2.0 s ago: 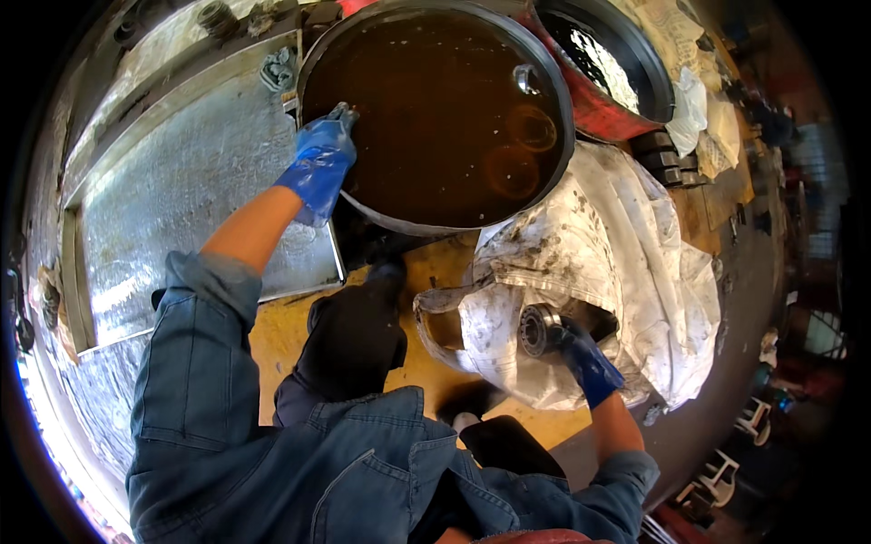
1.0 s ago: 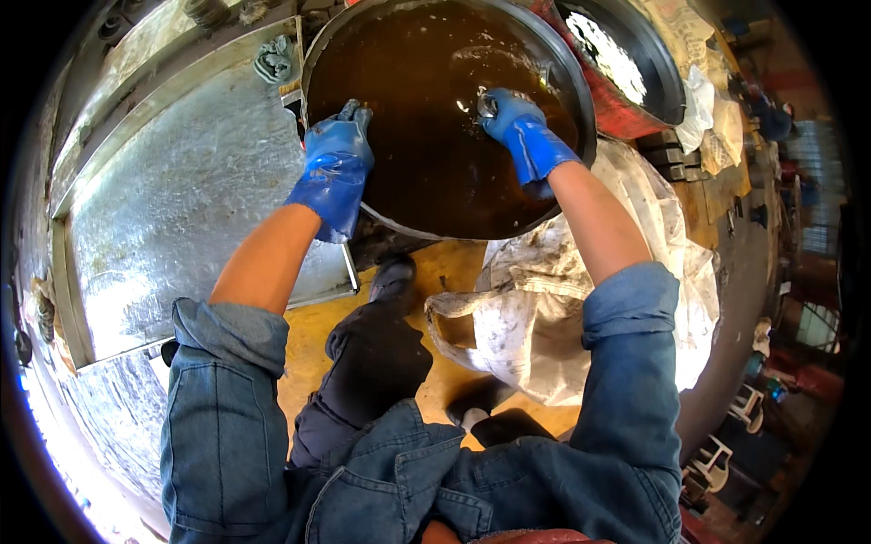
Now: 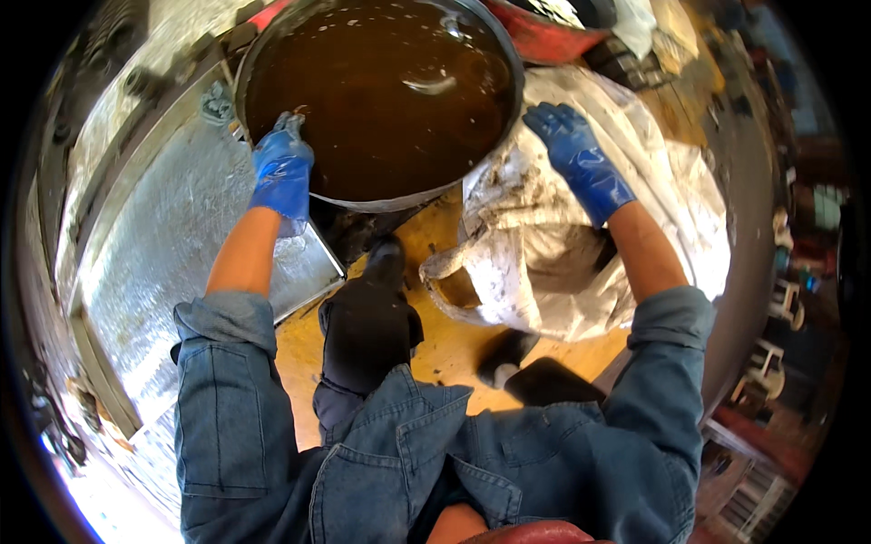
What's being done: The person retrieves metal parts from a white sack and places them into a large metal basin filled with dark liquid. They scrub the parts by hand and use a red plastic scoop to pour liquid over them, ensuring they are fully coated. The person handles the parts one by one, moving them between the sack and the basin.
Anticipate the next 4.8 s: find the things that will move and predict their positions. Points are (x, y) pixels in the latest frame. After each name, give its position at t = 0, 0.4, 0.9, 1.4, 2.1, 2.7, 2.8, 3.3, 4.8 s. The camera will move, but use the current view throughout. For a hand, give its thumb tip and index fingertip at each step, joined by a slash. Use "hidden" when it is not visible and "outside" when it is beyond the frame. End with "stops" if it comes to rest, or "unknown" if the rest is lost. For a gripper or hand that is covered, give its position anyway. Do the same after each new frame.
left hand: (291, 139)/(295, 115) (284, 141)/(286, 117) (243, 149)/(250, 122) (228, 134)/(236, 114) (230, 142)/(238, 117) (249, 141)/(255, 115) (244, 151)/(247, 125) (285, 144)/(288, 116) (298, 137)/(302, 107)
right hand: (553, 136)/(527, 117) (582, 252)/(580, 244) (557, 219)/(561, 212) (557, 188)/(562, 183) (558, 206)/(563, 199) (524, 219)/(528, 213) (528, 217)/(532, 208) (524, 248)/(529, 238) (369, 131)/(363, 107)

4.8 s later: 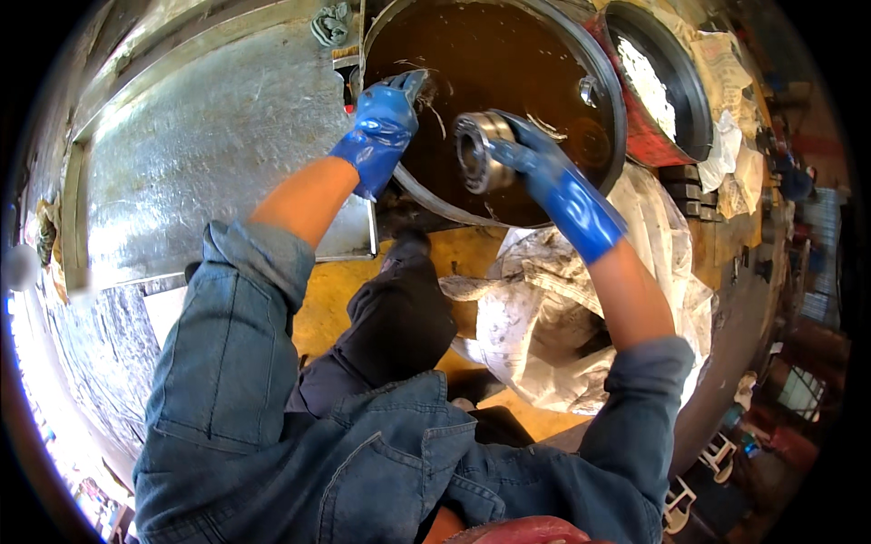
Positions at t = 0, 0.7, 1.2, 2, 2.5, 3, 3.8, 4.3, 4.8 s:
steel roller bearing: (483, 151) (429, 125) (418, 113) hidden hidden hidden hidden hidden hidden
steel roller bearing: hidden hidden hidden hidden hidden hidden hidden (536, 310) (573, 312)
left hand: (403, 101)/(423, 77) (400, 95)/(423, 68) (400, 95)/(422, 71) (413, 99)/(417, 83) (412, 100)/(416, 89) (383, 87)/(390, 77) (386, 108)/(387, 92) (401, 105)/(403, 95) (414, 114)/(418, 106)
right hand: (493, 144)/(488, 116) (419, 99)/(413, 95) (417, 126)/(425, 104) (515, 168)/(509, 151) (575, 231)/(575, 213) (567, 334)/(568, 330) (523, 277)/(532, 273) (542, 296)/(542, 290) (593, 318)/(583, 271)

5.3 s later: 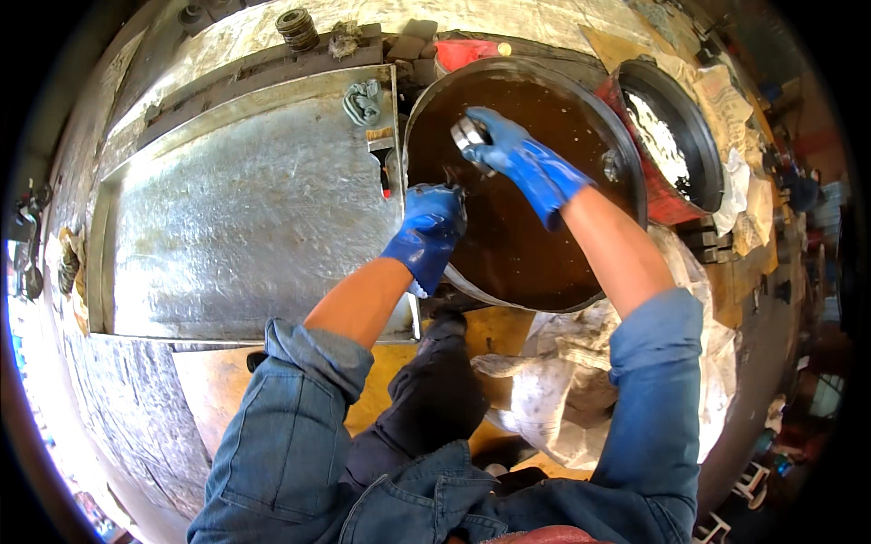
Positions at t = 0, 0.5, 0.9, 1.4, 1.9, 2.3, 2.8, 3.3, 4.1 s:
steel roller bearing: (475, 140) (465, 106) stops
steel roller bearing: hidden hidden hidden hidden hidden hidden (574, 395) (562, 288) (497, 237)
left hand: (458, 205)/(461, 198) (465, 205)/(464, 200) (456, 204)/(455, 192) (438, 186)/(435, 174) (401, 179)/(401, 165) (416, 196)/(411, 180) (441, 200)/(437, 191) (437, 192)/(454, 169) (454, 187)/(465, 166)
right hand: (471, 148)/(473, 112) (486, 107)/(482, 90) (585, 195)/(579, 182) (621, 331)/(624, 319) (580, 367)/(588, 365) (569, 359)/(575, 355) (585, 393)/(586, 373) (583, 290)/(565, 250) (477, 226)/(480, 198)

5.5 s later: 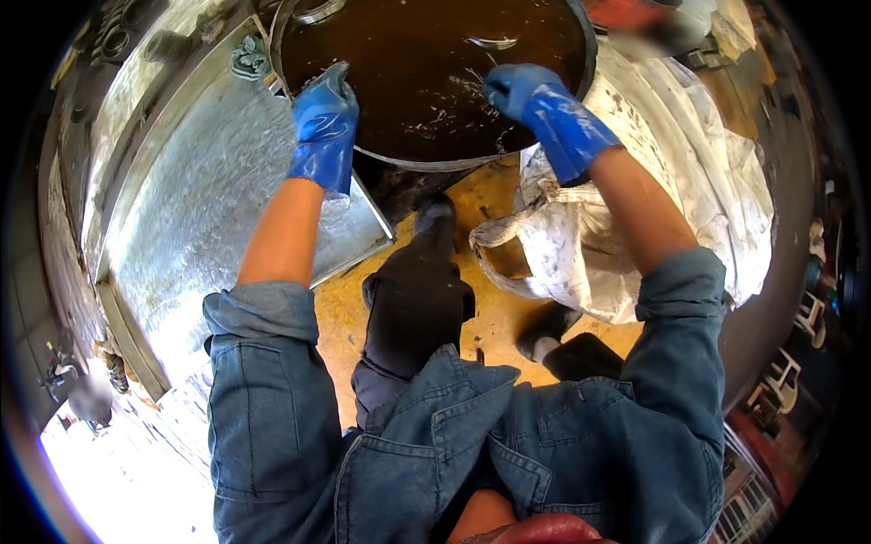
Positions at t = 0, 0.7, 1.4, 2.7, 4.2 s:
left hand: (344, 83)/(344, 66) (320, 78)/(324, 65) (318, 101)/(319, 80) (354, 89)/(351, 71) (330, 82)/(329, 66)
right hand: (493, 94)/(492, 90) (582, 200)/(581, 181) (601, 208)/(605, 207) outside (608, 223)/(604, 215)

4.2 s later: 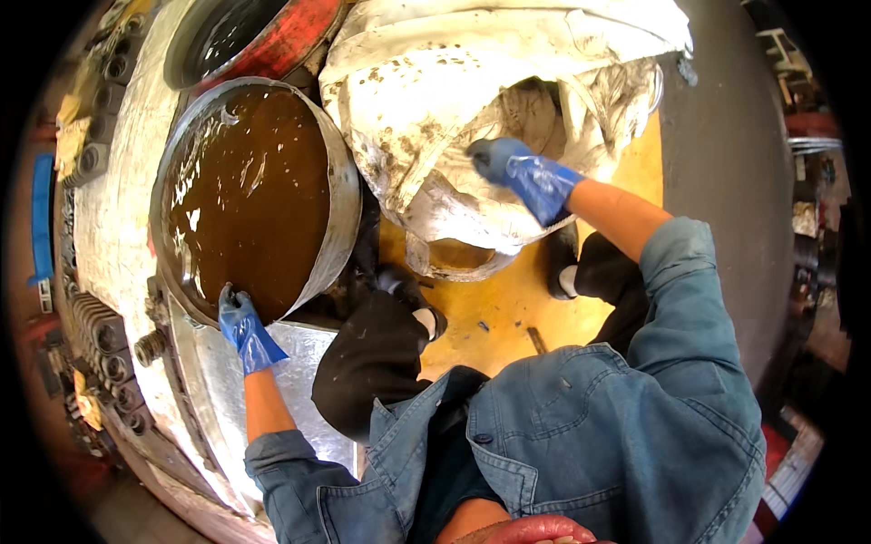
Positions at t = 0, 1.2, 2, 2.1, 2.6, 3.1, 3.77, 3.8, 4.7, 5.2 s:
steel roller bearing: hidden hidden (486, 155) (493, 165) (277, 191) (191, 210) hidden hidden hidden hidden
left hand: (238, 292)/(228, 284) (233, 334)/(223, 325) (244, 294)/(232, 287) (246, 290)/(235, 282) (251, 286)/(243, 280) (249, 288)/(238, 281) (249, 285)/(239, 279) (248, 284)/(239, 278) (257, 293)/(251, 286) (265, 313)/(262, 312)
right hand: (473, 159)/(466, 156) (438, 165)/(438, 162) (487, 141)/(477, 144) (488, 157)/(475, 159) (276, 203)/(259, 181) (195, 220)/(178, 208) (215, 159)/(210, 164) (223, 159)/(218, 165) (351, 131)/(333, 127) (485, 132)/(473, 126)

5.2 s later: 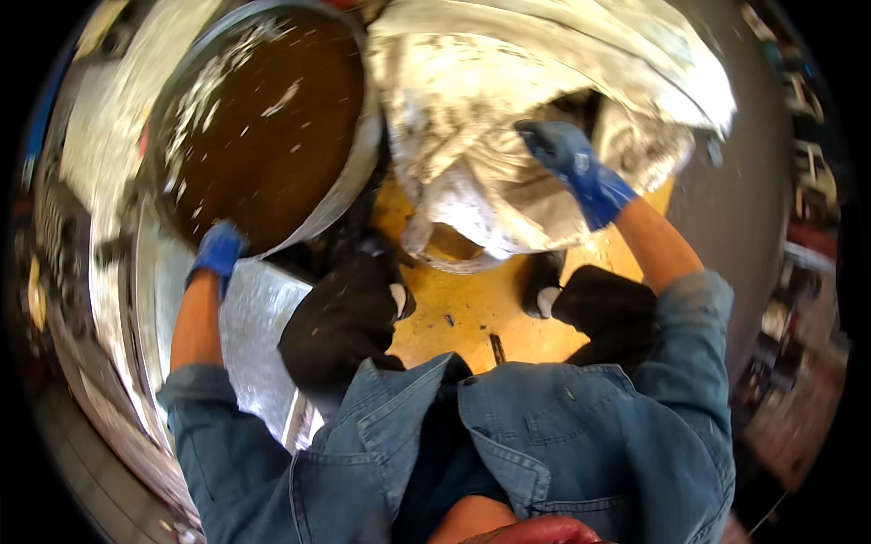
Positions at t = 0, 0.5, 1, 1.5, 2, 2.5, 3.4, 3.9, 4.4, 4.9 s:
steel roller bearing: hidden hidden hidden (521, 182) (217, 100) (194, 103) hidden hidden hidden hidden
left hand: (238, 239)/(235, 238) (218, 262)/(216, 265) (246, 259)/(237, 257) (247, 223)/(241, 206) (248, 210)/(241, 197) (238, 211)/(235, 203) (235, 212)/(224, 198) (237, 196)/(234, 196) (270, 168)/(254, 155) (200, 124)/(177, 114)
right hand: (530, 139)/(521, 129) (550, 123)/(558, 116) (541, 136)/(546, 128) (521, 190)/(505, 169) (228, 114)/(224, 93) (196, 95)/(185, 94) (373, 100)/(364, 91) (542, 164)/(543, 155) (503, 194)/(508, 180) (520, 196)/(524, 175)

